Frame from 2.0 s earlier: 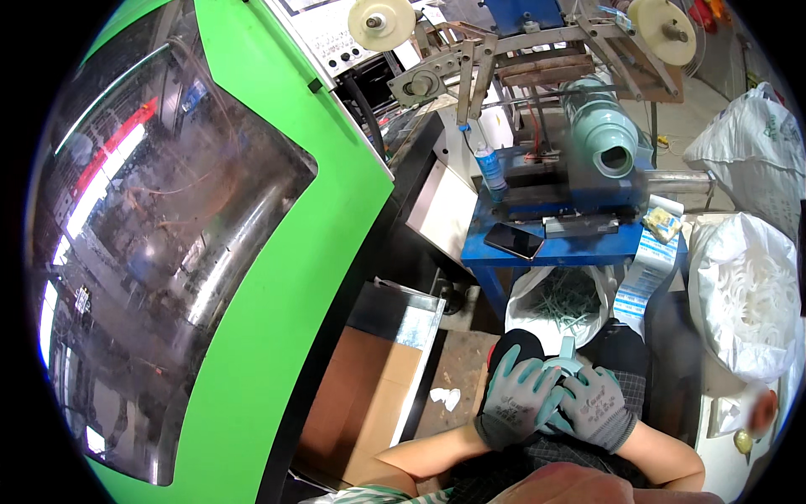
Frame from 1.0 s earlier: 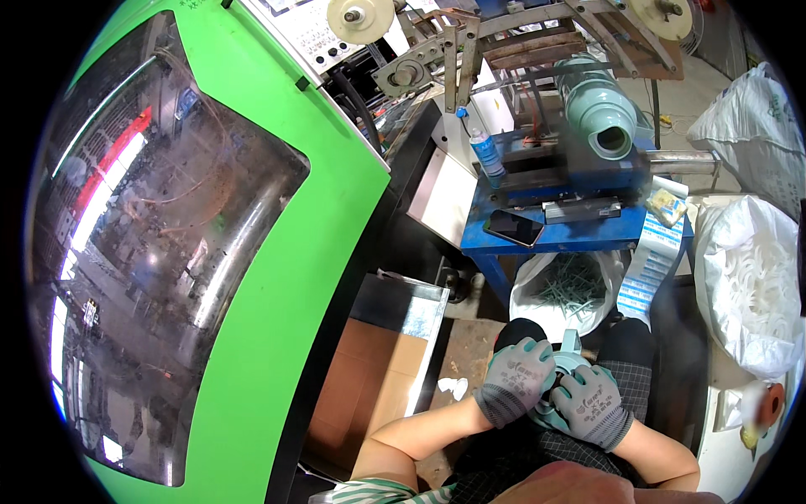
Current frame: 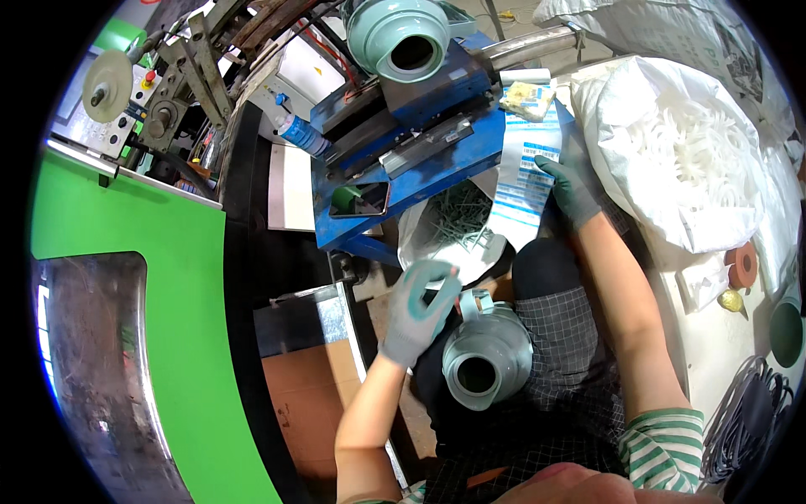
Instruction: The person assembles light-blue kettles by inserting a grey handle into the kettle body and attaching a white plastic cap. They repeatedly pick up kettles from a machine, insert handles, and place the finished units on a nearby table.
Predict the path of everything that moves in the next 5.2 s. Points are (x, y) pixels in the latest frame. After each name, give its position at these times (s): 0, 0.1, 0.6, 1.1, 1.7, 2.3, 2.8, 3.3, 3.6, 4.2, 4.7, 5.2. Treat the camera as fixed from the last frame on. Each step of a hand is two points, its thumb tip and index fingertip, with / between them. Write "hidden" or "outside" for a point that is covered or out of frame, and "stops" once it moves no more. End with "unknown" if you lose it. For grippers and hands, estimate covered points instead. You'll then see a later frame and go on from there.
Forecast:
light-blue kettle body: (486, 353) (486, 353) (486, 353) (486, 353) (506, 351) (487, 350) (490, 350) (518, 334) (522, 348) (558, 264) (652, 103) (409, 24)
light-blue kettle body: (401, 35) (401, 35) (401, 35) (401, 35) (401, 35) (401, 35) (401, 35) (401, 35) (401, 35) (401, 35) (401, 113) (498, 388)
small barcode sticker: hidden hidden hidden (463, 294) (450, 315) (435, 339) (448, 333) (475, 303) (491, 284) hidden hidden hidden
left hand: (458, 282)/(456, 268) (484, 231)/(478, 211) (538, 167)/(534, 155) (460, 302)/(459, 299) (539, 389)/(537, 379) (425, 344)/(428, 341) (431, 345)/(418, 337) (447, 301)/(416, 276) (447, 326)/(446, 288) (415, 221)/(398, 189) (477, 242)/(461, 219) (506, 410)/(498, 395)
right hand: (537, 159)/(538, 149) (534, 154)/(535, 143) (549, 167)/(546, 156) (620, 292)/(603, 295) (589, 412)/(584, 359) (561, 428)/(590, 340) (559, 430)/(590, 346) (585, 422)/(606, 329) (571, 424)/(598, 357) (651, 370)/(650, 310) (734, 238)/(731, 174) (418, 44)/(443, 29)

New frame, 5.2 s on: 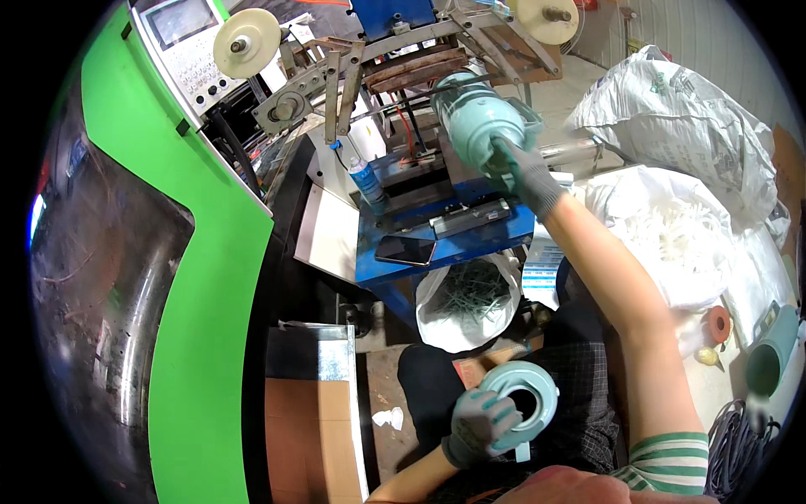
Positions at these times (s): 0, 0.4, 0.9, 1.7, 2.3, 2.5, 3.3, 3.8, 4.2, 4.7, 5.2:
light-blue kettle body: (519, 401) (515, 397) (523, 397) (527, 397) (483, 398) (486, 405) (475, 412) (494, 419) (494, 427) (476, 410) (777, 307)
grey curved handle: hidden hidden hidden (731, 315) (433, 284) (419, 294) (661, 497) (475, 315) (476, 328) (345, 391) hidden
left hand: (517, 434)/(511, 419) (514, 438)/(508, 428) (509, 423)/(494, 414) (514, 433)/(509, 420) (401, 364)/(415, 378) (411, 348)/(426, 361) (571, 441)/(572, 433) (425, 414)/(428, 391) (510, 486)/(492, 450) (430, 406)/(409, 369) (448, 364)/(426, 335)
right hand: (493, 140)/(504, 133) (503, 169)/(497, 164) (713, 358)/(723, 352) (724, 359)/(733, 349) (505, 413)/(519, 330) (513, 428)/(508, 375) (569, 450)/(559, 396) (526, 344)/(506, 312) (513, 360)/(496, 330) (567, 348)/(569, 326) (763, 293)/(765, 286)

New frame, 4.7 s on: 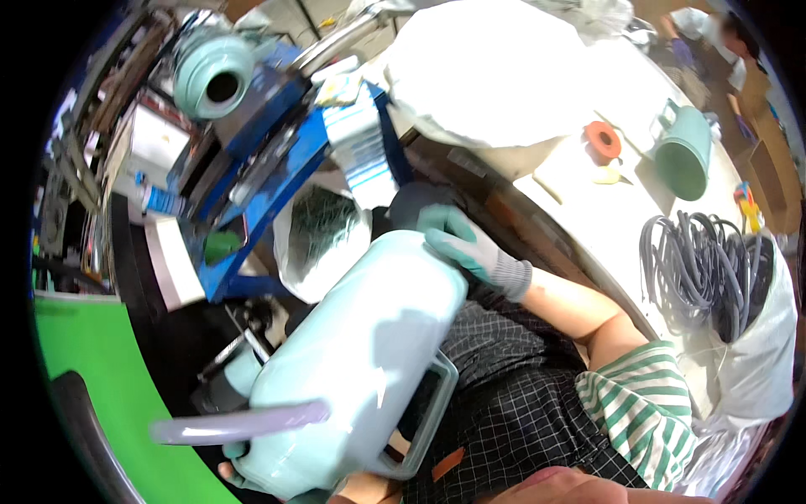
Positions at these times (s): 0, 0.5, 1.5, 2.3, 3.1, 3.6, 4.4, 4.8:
light-blue kettle body: (359, 365) (690, 115) hidden (659, 133) stops
light-blue kettle body: (233, 381) (233, 381) (241, 368) (251, 382) (321, 385) (322, 380) (314, 346) (272, 287)
left hand: (310, 390)/(270, 367) (323, 321)/(288, 305) (255, 348)/(273, 382) (308, 425)/(298, 399) (398, 357)/(362, 336) (400, 366)/(381, 355) (398, 354)/(372, 340) (345, 306)/(267, 304)
right hand: (425, 246)/(421, 216) (660, 106)/(660, 98) (414, 265)/(400, 240) (357, 288)/(346, 246) (367, 352)/(346, 320) (374, 365)/(347, 336) (368, 354)/(332, 313) (317, 298)/(285, 264)

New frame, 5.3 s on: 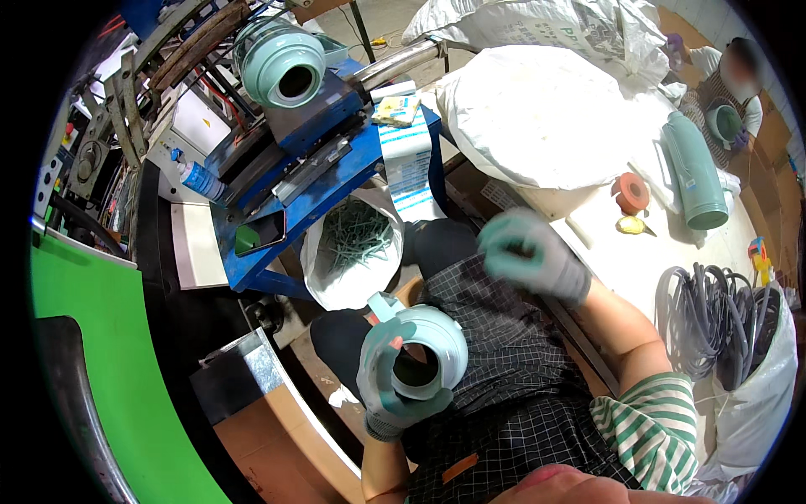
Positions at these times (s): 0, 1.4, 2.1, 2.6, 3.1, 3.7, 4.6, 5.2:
light-blue kettle body: (419, 349) (418, 334) (424, 329) (413, 332) (410, 343) (410, 343) (436, 331) (423, 331)
strip of blue and white labels: (407, 164) (407, 164) (407, 164) (407, 164) (406, 175) (416, 144) (408, 163) (408, 163)
left hand: (451, 386)/(401, 338) (431, 361)/(397, 333) (397, 334)/(396, 317) (404, 332)/(394, 314) (381, 248)/(371, 230) (420, 157)/(418, 146) (480, 347)/(471, 337) (365, 359)/(363, 348)
right hand: (492, 266)/(489, 251) (439, 368)/(423, 347) (440, 356)/(431, 348) (439, 364)/(425, 351) (419, 167)/(414, 160) (426, 163)/(418, 158) (540, 374)/(520, 314) (526, 381)/(520, 297)

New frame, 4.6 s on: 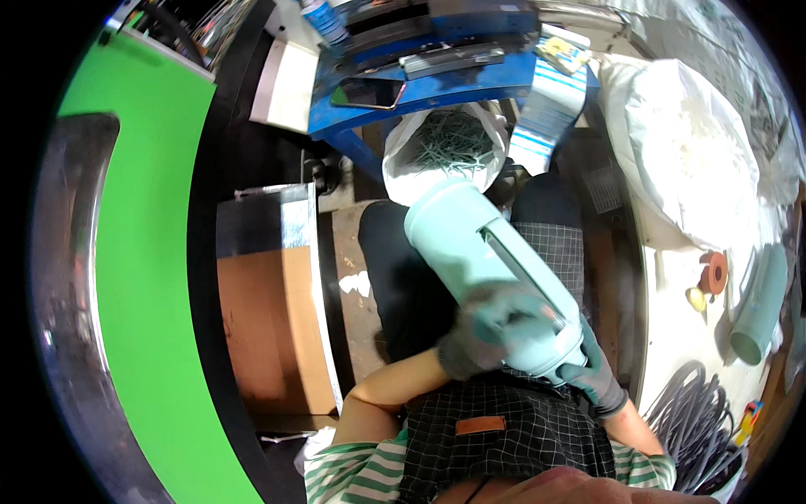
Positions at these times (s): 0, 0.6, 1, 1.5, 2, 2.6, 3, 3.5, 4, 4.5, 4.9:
light-blue kettle body: outside outside outside outside outside (481, 300) (482, 289) (509, 303) (514, 312) (525, 314) (541, 322)
light-blue kettle body: (497, 277) (486, 272) (483, 278) (552, 254) (718, 118) outside outside stops
grey curved handle: hidden hidden hidden hidden hidden hidden hidden hidden (726, 382) (752, 312) (504, 262)
left hand: (541, 320)/(541, 306) (419, 266)/(424, 255) (405, 265)/(390, 254) (474, 135)/(468, 108) (535, 115)/(515, 81) (489, 332)/(479, 322) (471, 332)/(464, 322) (472, 330)/(456, 316) (485, 341)/(471, 334) (483, 354)/(482, 321) (423, 265)/(424, 240)
right hand: (562, 375)/(574, 309) (544, 372)/(587, 295) (542, 372)/(585, 297) (597, 362)/(614, 292) (735, 255)/(743, 216) outside (517, 46)/(507, 33) (717, 324)/(734, 321) (712, 368)/(715, 376) (730, 327)/(739, 331) (551, 290)/(586, 221)

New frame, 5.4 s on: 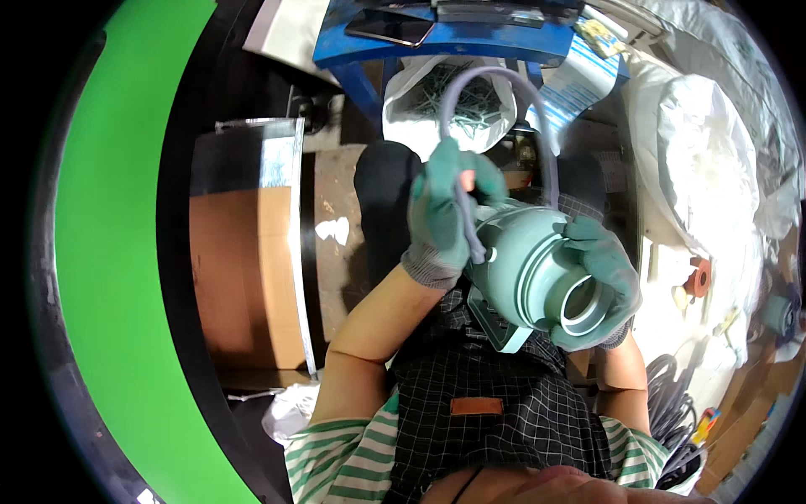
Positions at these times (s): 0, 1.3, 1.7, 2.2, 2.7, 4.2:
light-blue kettle body: (535, 265) (562, 302) (611, 310) (611, 289) (747, 289) (703, 336)
light-blue kettle body: hidden hidden hidden hidden (267, 262) (267, 199)
grey curved handle: (494, 71) (531, 135) (553, 129) (293, 212) hidden hidden
left hand: (443, 148)/(463, 179) (399, 245)/(401, 191) (502, 337)/(513, 310) (422, 304)/(341, 190) (425, 193)/(409, 150) (270, 240)/(257, 248)
right hand: (541, 326)/(579, 262) (578, 199)/(561, 148) (588, 231)/(582, 163) (591, 229)/(575, 212) (717, 283)/(724, 282) (527, 230)/(535, 203)

